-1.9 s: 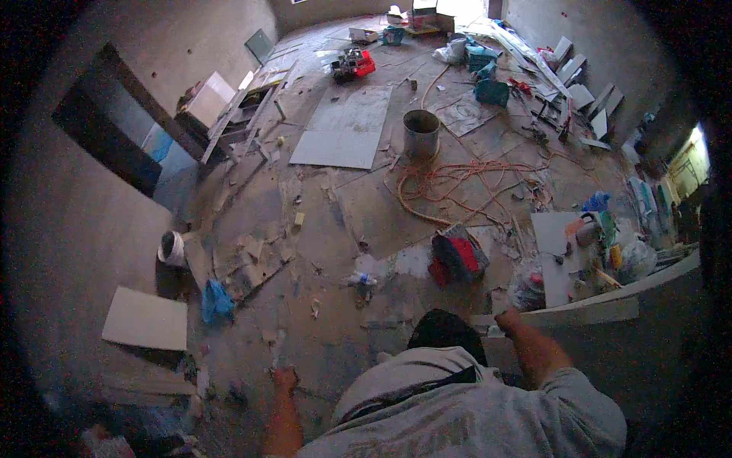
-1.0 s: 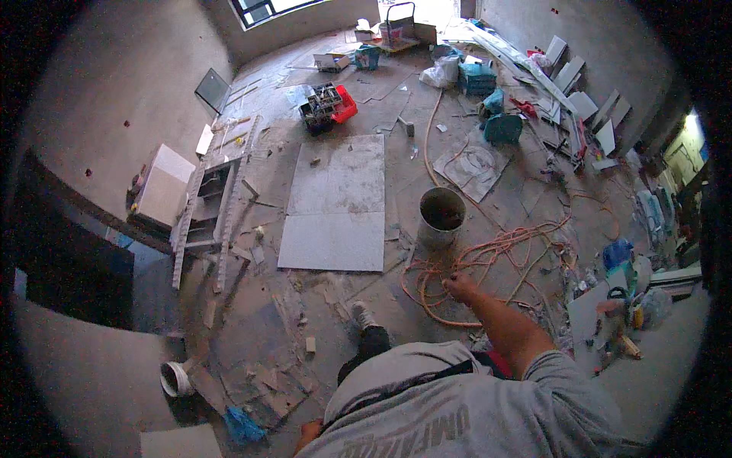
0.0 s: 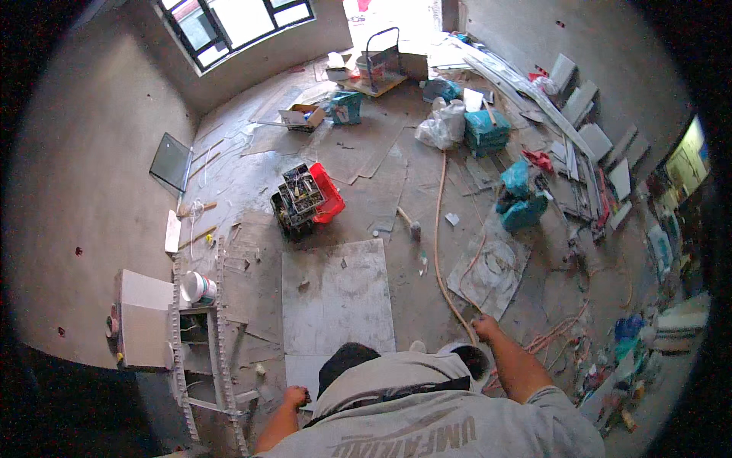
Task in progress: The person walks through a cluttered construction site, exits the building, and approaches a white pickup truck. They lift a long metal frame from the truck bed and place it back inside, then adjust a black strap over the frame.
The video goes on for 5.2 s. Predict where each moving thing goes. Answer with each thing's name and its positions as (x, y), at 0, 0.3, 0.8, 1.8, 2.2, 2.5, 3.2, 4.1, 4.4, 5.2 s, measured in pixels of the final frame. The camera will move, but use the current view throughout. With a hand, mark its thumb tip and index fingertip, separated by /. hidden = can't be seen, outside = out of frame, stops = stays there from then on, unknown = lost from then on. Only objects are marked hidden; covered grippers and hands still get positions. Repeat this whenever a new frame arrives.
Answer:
left hand: (305, 384)/(307, 388) (304, 318)/(303, 324) (297, 197)/(294, 204) (282, 151)/(281, 156) (256, 135)/(257, 138) (247, 142)/(246, 146) (220, 134)/(221, 134) (255, 76)/(255, 78) (276, 60)/(273, 62) (314, 38)/(312, 40)
right hand: (471, 329)/(477, 325) (455, 257)/(459, 258) (457, 214)/(458, 218) (366, 106)/(369, 108) (343, 97)/(346, 98) (298, 95)/(299, 95) (285, 86)/(290, 87) (315, 58)/(316, 60) (320, 57)/(320, 59) (366, 29)/(367, 31)

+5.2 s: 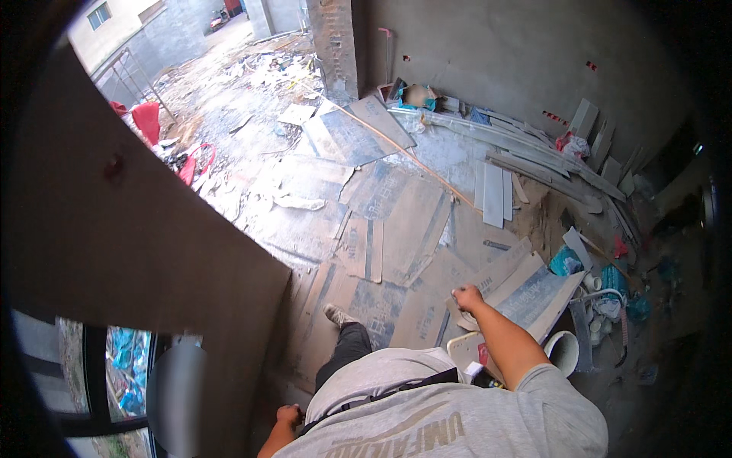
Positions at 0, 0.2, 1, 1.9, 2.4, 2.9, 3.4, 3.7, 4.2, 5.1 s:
left hand: (299, 404)/(296, 410) (282, 350)/(277, 356) (249, 221)/(247, 229) (203, 133)/(205, 137) (199, 138)/(199, 142) (179, 122)/(180, 125) (182, 96)/(182, 98) (179, 96)/(179, 97) (178, 90)/(178, 92) (173, 87)/(172, 89)
right hand: (453, 293)/(456, 296) (429, 262)/(432, 267) (370, 158)/(373, 161) (320, 112)/(322, 112) (228, 72)/(231, 75) (253, 80)/(254, 81) (226, 64)/(228, 66) (220, 61)/(223, 63) (225, 63)/(225, 63) (211, 65)/(212, 65)

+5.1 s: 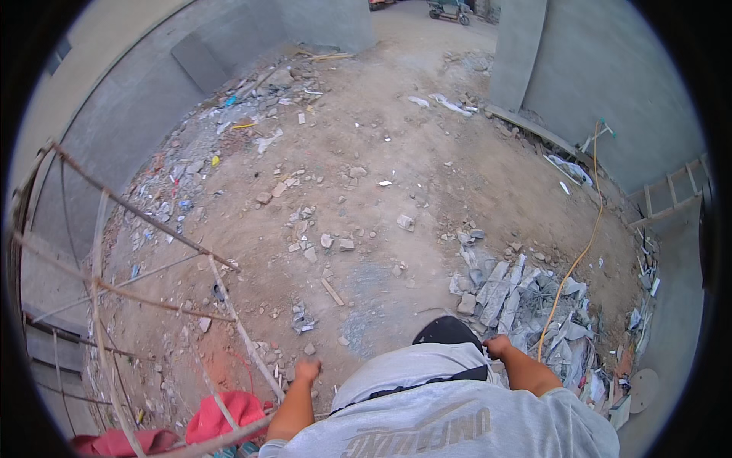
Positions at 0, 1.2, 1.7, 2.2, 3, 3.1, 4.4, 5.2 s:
left hand: (320, 366)/(316, 368) (329, 124)/(328, 129) (349, 123)/(346, 127) (358, 77)/(356, 79) (360, 68)/(359, 70) (361, 65)/(359, 67) (392, 33)/(390, 35) (411, 28)/(409, 30)
right hand: (483, 346)/(484, 341) (439, 155)/(441, 158) (434, 95)/(435, 98) (430, 89)/(432, 92) (416, 40)/(417, 41) (414, 36)/(414, 37) (433, 41)/(434, 42) (449, 25)/(449, 26)

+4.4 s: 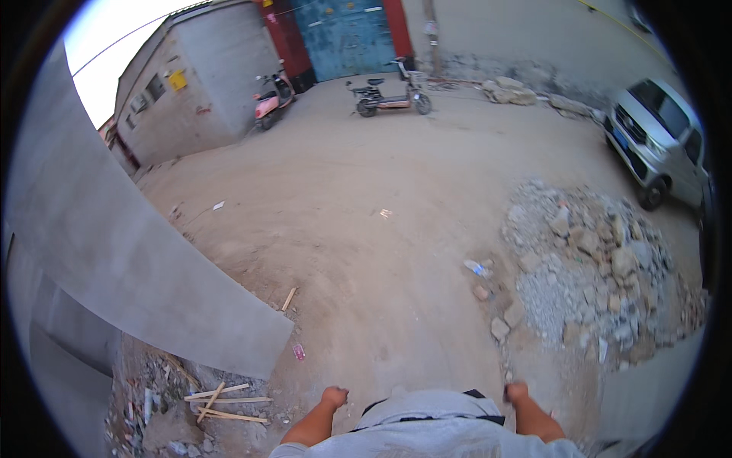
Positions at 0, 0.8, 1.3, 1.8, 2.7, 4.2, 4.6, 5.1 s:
left hand: (348, 394)/(343, 398) (390, 292)/(386, 301) (400, 213)/(395, 215) (417, 192)/(415, 194) (420, 154)/(417, 158) (429, 151)/(426, 154) (437, 149)/(435, 150) (470, 126)/(468, 128)
right hand: (507, 394)/(506, 392) (500, 222)/(500, 225) (509, 244)/(511, 247) (507, 191)/(508, 192) (496, 163)/(497, 164) (499, 158)/(500, 162) (514, 172)/(515, 175) (521, 160)/(522, 162)

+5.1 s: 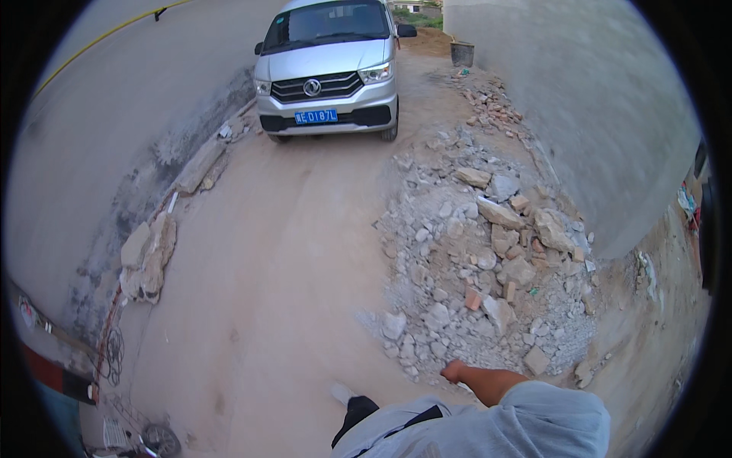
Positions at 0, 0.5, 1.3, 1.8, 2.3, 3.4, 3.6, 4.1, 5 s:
small dark handheld item: hidden hidden hidden hidden (292, 135) (246, 106) (253, 107) hidden hidden
left hand: outside (239, 325)/(240, 332) (244, 284)/(245, 283) (228, 216)/(228, 220) (221, 186)/(222, 188) (212, 142)/(210, 144) (211, 144)/(210, 146) (218, 109)/(217, 112) (243, 98)/(241, 100)
right hand: (446, 381)/(447, 379) (402, 320)/(405, 323) (356, 216)/(357, 214) (324, 180)/(324, 180) (289, 140)/(291, 140) (243, 107)/(246, 110) (250, 108)/(253, 109) (258, 98)/(260, 100) (279, 83)/(280, 84)

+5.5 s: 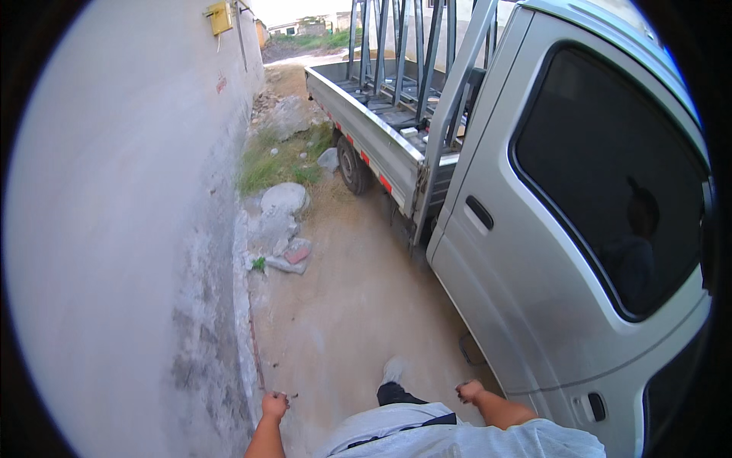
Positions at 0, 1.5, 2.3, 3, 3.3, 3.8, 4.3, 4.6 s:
small dark handheld item: (287, 397) hidden (315, 167) hidden hidden hidden (312, 190) (298, 200)
left hand: (284, 395)/(285, 399) (301, 213)/(297, 216) (319, 169)/(315, 172) (305, 186)/(301, 191) (307, 182)/(304, 186) (309, 185)/(305, 190) (317, 190)/(310, 195) (304, 198)/(298, 205)
right hand: (454, 391)/(455, 395) (367, 128)/(367, 121) (366, 130)/(363, 127) (366, 130)/(363, 127) (366, 130)/(362, 127) (366, 130)/(362, 127) (372, 130)/(367, 124) (373, 128)/(371, 121)

